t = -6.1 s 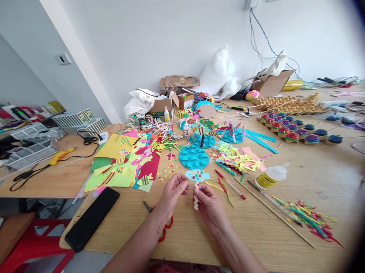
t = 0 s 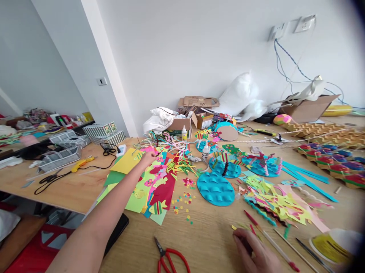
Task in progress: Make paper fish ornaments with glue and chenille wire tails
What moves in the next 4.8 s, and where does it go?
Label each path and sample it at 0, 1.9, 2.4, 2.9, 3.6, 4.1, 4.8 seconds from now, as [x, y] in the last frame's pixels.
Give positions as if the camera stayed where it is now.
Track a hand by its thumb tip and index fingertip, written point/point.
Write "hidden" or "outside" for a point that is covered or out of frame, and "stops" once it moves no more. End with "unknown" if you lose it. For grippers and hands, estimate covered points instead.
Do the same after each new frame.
dark brown wavy chenille wire: hidden outside [351, 220] stops
left hand: [158, 157]/[156, 157] [222, 260]/[222, 244] [218, 263]/[220, 250] [210, 260]/[215, 252] outside/[219, 267] [202, 270]/[211, 260] [190, 242]/[190, 248]
right hand: [235, 239]/[233, 238] outside [336, 208]/[339, 210] outside [268, 188]/[280, 193] [260, 190]/[268, 191] [215, 198]/[215, 203]

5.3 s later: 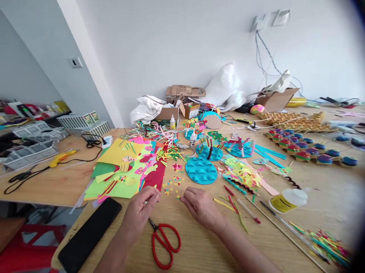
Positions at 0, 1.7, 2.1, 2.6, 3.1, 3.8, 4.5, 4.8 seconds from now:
small peach patterned paper fish: [129, 159] [128, 160] [127, 159] [122, 156] [130, 157] stops
left hand: [158, 194]/[161, 200] [123, 171]/[130, 164] [122, 168]/[122, 168] [121, 159]/[123, 155] [129, 161]/[127, 158] [125, 165]/[128, 158] [120, 178]/[120, 180] [124, 179]/[122, 178]
right hand: [182, 197]/[185, 204] [194, 207]/[190, 209] [194, 207]/[189, 210] [193, 207]/[190, 209] [197, 204]/[194, 206] [196, 205]/[192, 207] [195, 207]/[191, 209] [194, 207]/[191, 210]

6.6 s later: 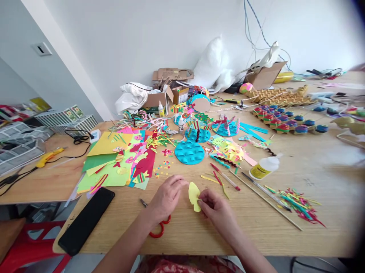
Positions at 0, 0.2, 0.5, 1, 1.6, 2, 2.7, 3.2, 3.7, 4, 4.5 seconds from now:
large glue bottle with yellow label: [264, 168] [264, 168] [264, 168] [265, 167] [244, 184] [216, 194] [210, 188] [237, 182] [232, 185] [227, 188] [228, 186]
left hand: [178, 191]/[192, 186] [183, 200]/[196, 201] [188, 205]/[195, 207] [187, 210]/[197, 208] [188, 208]/[193, 206] [201, 202]/[199, 182] [207, 187]/[201, 175] [190, 199]/[191, 188] [185, 188]/[184, 171] [211, 201]/[216, 177] [188, 185]/[197, 178]
right hand: [196, 201]/[200, 202] [198, 203]/[197, 204] [212, 196]/[216, 206] [259, 171]/[267, 166] [241, 190]/[238, 180] [219, 200]/[212, 192] [218, 204]/[217, 188] [237, 185]/[237, 181] [237, 192]/[237, 178] [225, 195]/[229, 183] [218, 190]/[219, 180]

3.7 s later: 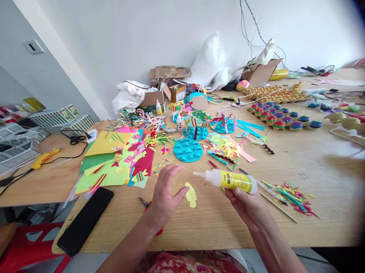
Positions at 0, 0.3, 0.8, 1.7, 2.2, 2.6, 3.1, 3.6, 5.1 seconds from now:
yellow polka-dot paper fish: [190, 195] [190, 195] [190, 195] [190, 195] [192, 198] [190, 194] [160, 176] [177, 187] [182, 189]
large glue bottle with yellow label: [230, 180] [225, 183] [226, 181] [214, 178] [229, 179] [230, 179] [234, 176] [239, 178] [196, 175]
left hand: [184, 185]/[183, 168] [210, 197]/[214, 174] [187, 182]/[195, 175] [178, 195]/[185, 184] [188, 199]/[194, 194] [184, 193]/[189, 192] [154, 179]/[155, 182] [171, 184]/[177, 183] [185, 205]/[190, 199]
right hand: [235, 187]/[234, 173] [223, 190]/[227, 179] [217, 186]/[217, 176] [209, 181]/[210, 174] [236, 176]/[230, 170] [236, 175]/[232, 171] [239, 174]/[238, 170] [243, 176]/[239, 170] [187, 183]/[193, 174]

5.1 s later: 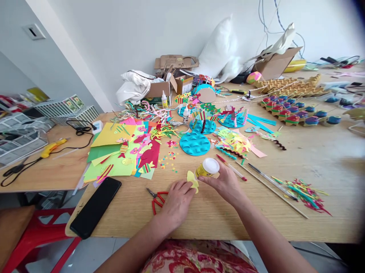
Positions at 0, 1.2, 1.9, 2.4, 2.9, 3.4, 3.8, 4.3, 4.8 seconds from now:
large glue bottle with yellow label: [207, 168] [201, 166] [200, 168] [201, 166] stops
right hand: [197, 176]/[203, 168] [192, 172]/[197, 165] [192, 174]/[196, 164] [193, 173]/[197, 165] stops

